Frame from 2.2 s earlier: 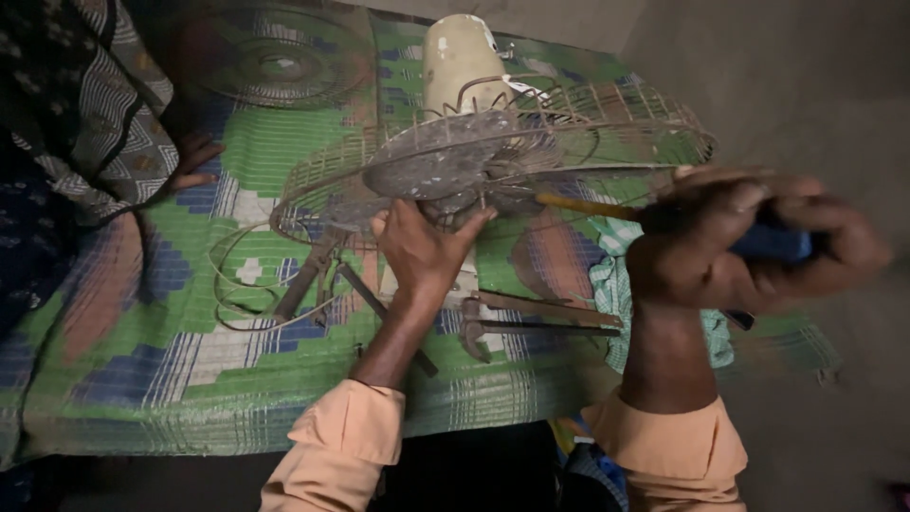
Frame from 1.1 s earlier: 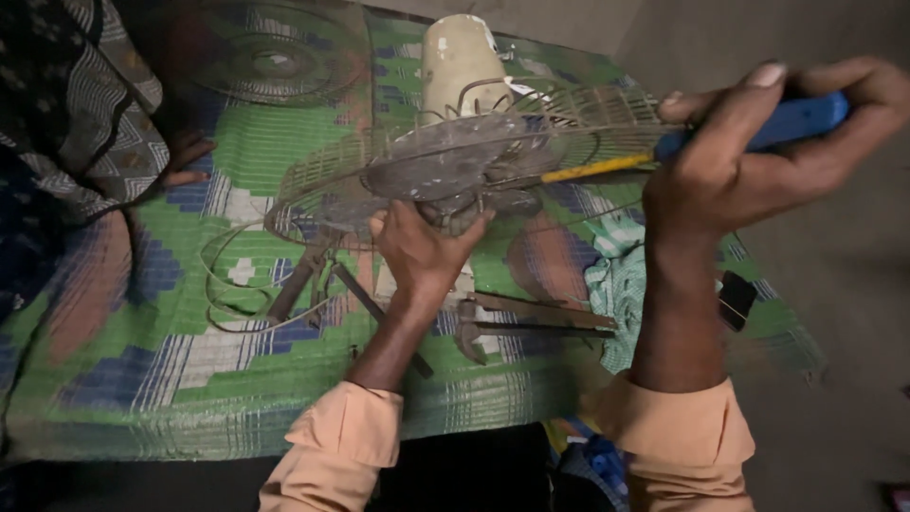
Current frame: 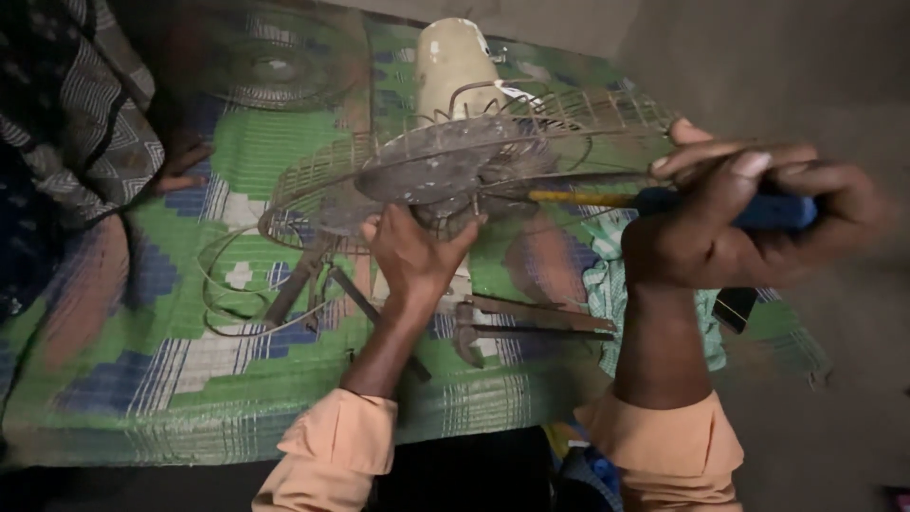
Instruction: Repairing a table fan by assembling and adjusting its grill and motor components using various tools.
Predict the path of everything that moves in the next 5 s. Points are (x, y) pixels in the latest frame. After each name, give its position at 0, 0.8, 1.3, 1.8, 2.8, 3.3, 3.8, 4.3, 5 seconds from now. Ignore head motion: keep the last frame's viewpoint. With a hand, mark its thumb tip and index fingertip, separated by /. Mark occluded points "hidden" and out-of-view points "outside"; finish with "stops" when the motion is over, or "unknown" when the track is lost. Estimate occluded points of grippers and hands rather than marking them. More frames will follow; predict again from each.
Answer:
blue and yellow screwdriver: (640, 201) (629, 191) (624, 171) (632, 176) (612, 178) (621, 187) stops
right hand: (755, 162)/(791, 173) (731, 148)/(777, 158) (738, 89)/(765, 93) (751, 105)/(791, 115) (722, 117)/(758, 113) (730, 128)/(765, 124) (723, 151)/(771, 152) (719, 154)/(758, 159) (725, 146)/(761, 157)

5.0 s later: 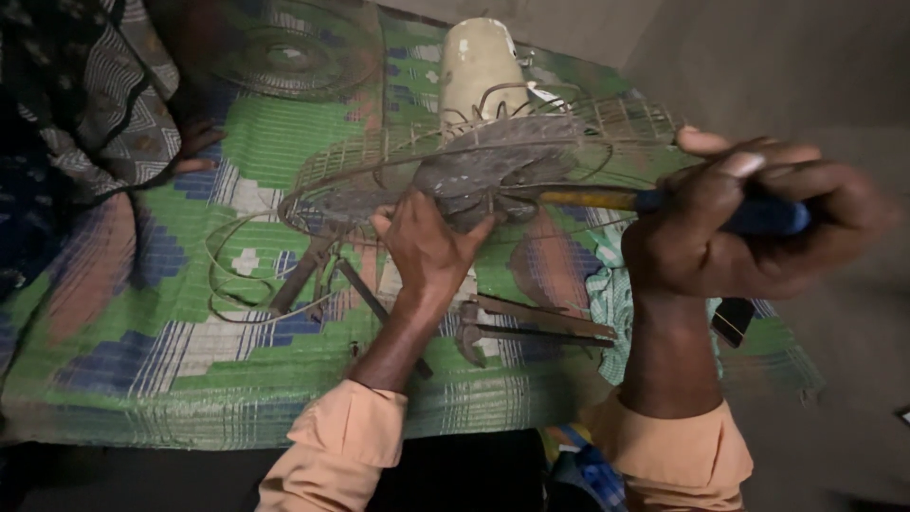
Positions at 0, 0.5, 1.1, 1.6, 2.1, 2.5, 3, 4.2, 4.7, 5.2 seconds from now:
blue and yellow screwdriver: (637, 201) (632, 202) (604, 228) (630, 315) (521, 361) (521, 362) (522, 361) (541, 337) (513, 313) (490, 309)
left hand: (489, 221)/(437, 193) (492, 222)/(436, 191) (481, 224)/(429, 181) (473, 246)/(454, 239) (483, 198)/(465, 194) (487, 198)/(478, 198) (431, 302)/(432, 297) (398, 369)/(383, 362) (397, 385)/(386, 370) (457, 248)/(414, 208)
right hand: (749, 164)/(783, 177) (740, 170)/(779, 179) (680, 147)/(708, 142) (703, 321)/(735, 317) (567, 331)/(569, 334) (565, 337)/(570, 340) (571, 335)/(576, 339) (584, 309)/(577, 312) (560, 297)/(566, 298) (495, 237)/(531, 207)

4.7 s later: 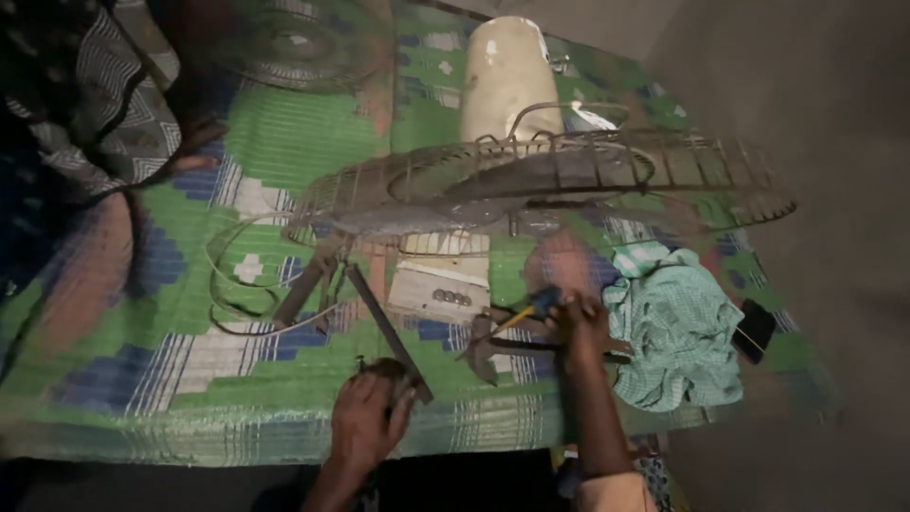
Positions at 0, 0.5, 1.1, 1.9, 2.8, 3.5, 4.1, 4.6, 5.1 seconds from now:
table fan with wire grill: (505, 174) (505, 174) (500, 171) (496, 173) (490, 171) (490, 171) (513, 189) (513, 194) (512, 196)
blue and yellow screwdriver: (523, 313) (507, 321) (507, 321) (507, 321) (502, 312) (551, 315) (625, 293) (795, 242) (700, 253)
left hand: (406, 394)/(395, 378) (478, 263)/(434, 218) (484, 248)/(448, 221) (476, 245)/(431, 229) (377, 375)/(348, 338) (352, 368)/(336, 338) (346, 213)/(335, 193) (341, 229)/(327, 220) (365, 226)/(347, 212)
right hand: (573, 300)/(579, 300) (517, 247)/(559, 218) (504, 234)/(541, 214) (491, 236)/(538, 219) (525, 312)/(511, 296) (575, 326)/(566, 310) unknown

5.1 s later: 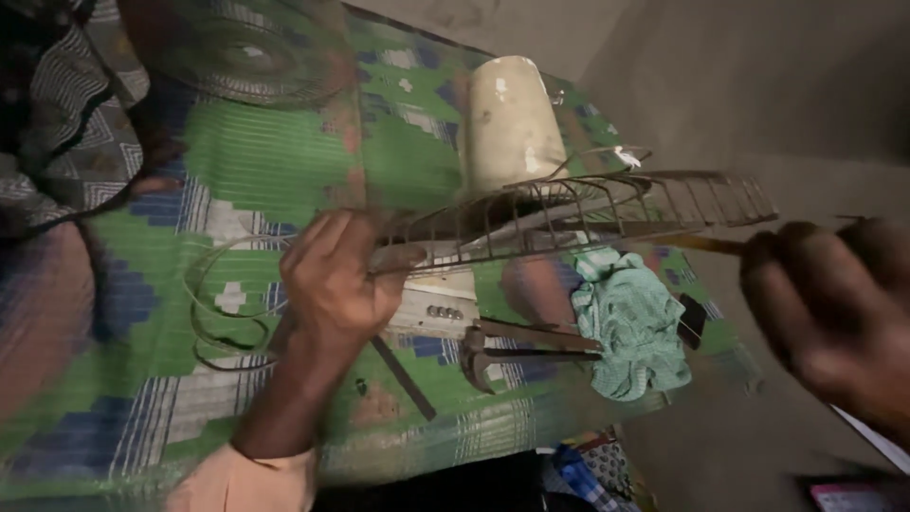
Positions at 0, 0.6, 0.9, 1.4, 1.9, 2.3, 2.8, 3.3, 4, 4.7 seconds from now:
table fan with wire grill: (519, 206) (524, 211) (513, 197) (514, 193) (508, 195) (508, 200) (502, 190) (508, 190) (513, 179) (550, 177)
blue and yellow screwdriver: (725, 246) (679, 248) (648, 237) (608, 231) (607, 259) (608, 302) (613, 221) (556, 303) (520, 353) hidden
left hand: (405, 239)/(387, 226) (380, 225)/(378, 218) (371, 211)/(370, 208) (368, 196)/(369, 191) (389, 179)/(386, 178) (389, 179)/(382, 184) (401, 193)/(394, 196) (382, 194)/(385, 191) (394, 243)/(374, 211) (583, 376)/(575, 322)
right hand: (793, 287)/(770, 239) (746, 271)/(739, 248) (713, 255)/(705, 223) (646, 289)/(659, 287) (608, 318)/(661, 300) (607, 333)/(644, 314) (663, 273)/(668, 240) unknown

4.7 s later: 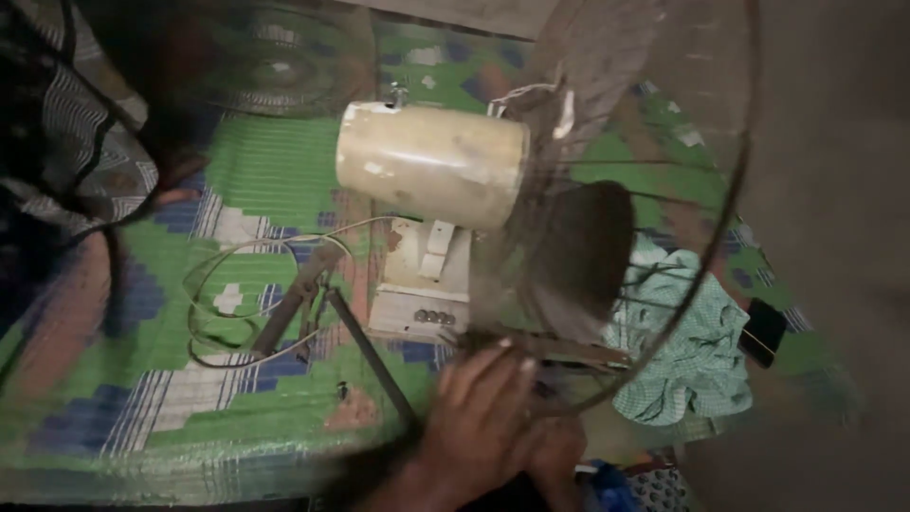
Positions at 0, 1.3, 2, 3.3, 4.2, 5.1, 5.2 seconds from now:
table fan with wire grill: (526, 185) (457, 196) (433, 170) (441, 190) (441, 190) (511, 204) (494, 212)
blue and yellow screwdriver: hidden (512, 402) (531, 353) (521, 314) stops
claw hammer: (502, 371) (502, 371) (502, 371) (500, 365) (751, 467) (646, 416) (645, 401)
left hand: (542, 421)/(521, 362) (258, 324)/(242, 267) (194, 228)/(200, 172) (353, 388)/(334, 353) (331, 467)/(328, 440) (479, 491)/(468, 408) (493, 506)/(495, 432)
right hand: (521, 421)/(521, 404) (516, 411)/(523, 402) (538, 363)/(539, 352) (496, 375)/(504, 361) (713, 425)/(677, 429) (605, 446)/(603, 445) (591, 422)/(598, 402)

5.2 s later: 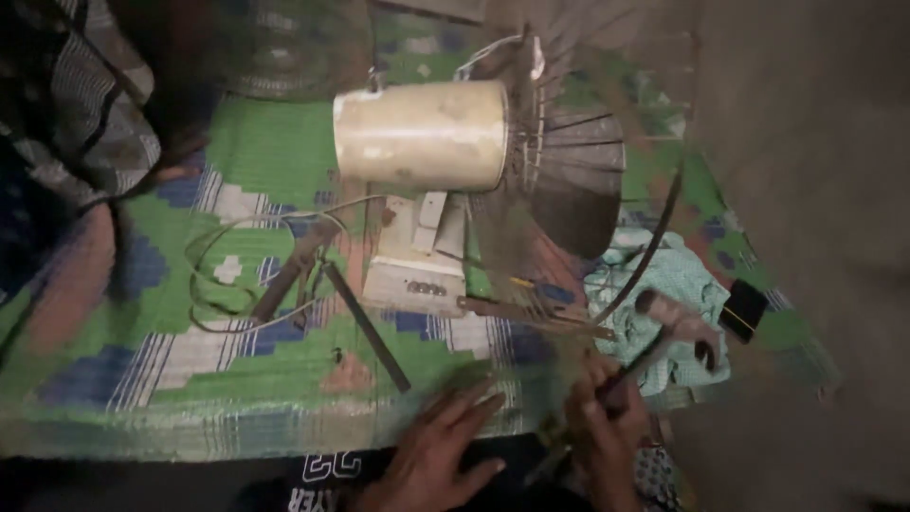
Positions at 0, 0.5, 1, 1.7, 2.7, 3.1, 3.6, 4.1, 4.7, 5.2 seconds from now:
claw hammer: (640, 361) (609, 338) (606, 353) (496, 350) (478, 344) stops
left hand: (492, 459)/(495, 391) (401, 372)/(370, 328) (418, 388)/(401, 334) (377, 400)/(360, 355) (356, 358)/(348, 345) (362, 362)/(358, 351) (365, 362)/(362, 352) (369, 374)/(364, 364) (365, 379)/(361, 367) (413, 414)/(406, 382)
right hand: (588, 383)/(595, 365) (546, 342)/(558, 337) (595, 369)/(587, 378) (482, 364)/(491, 342) (514, 327)/(519, 335) (512, 324)/(516, 326) (523, 321)/(528, 322) (530, 330)/(532, 315) (523, 321)/(517, 306) (529, 355)/(539, 336)

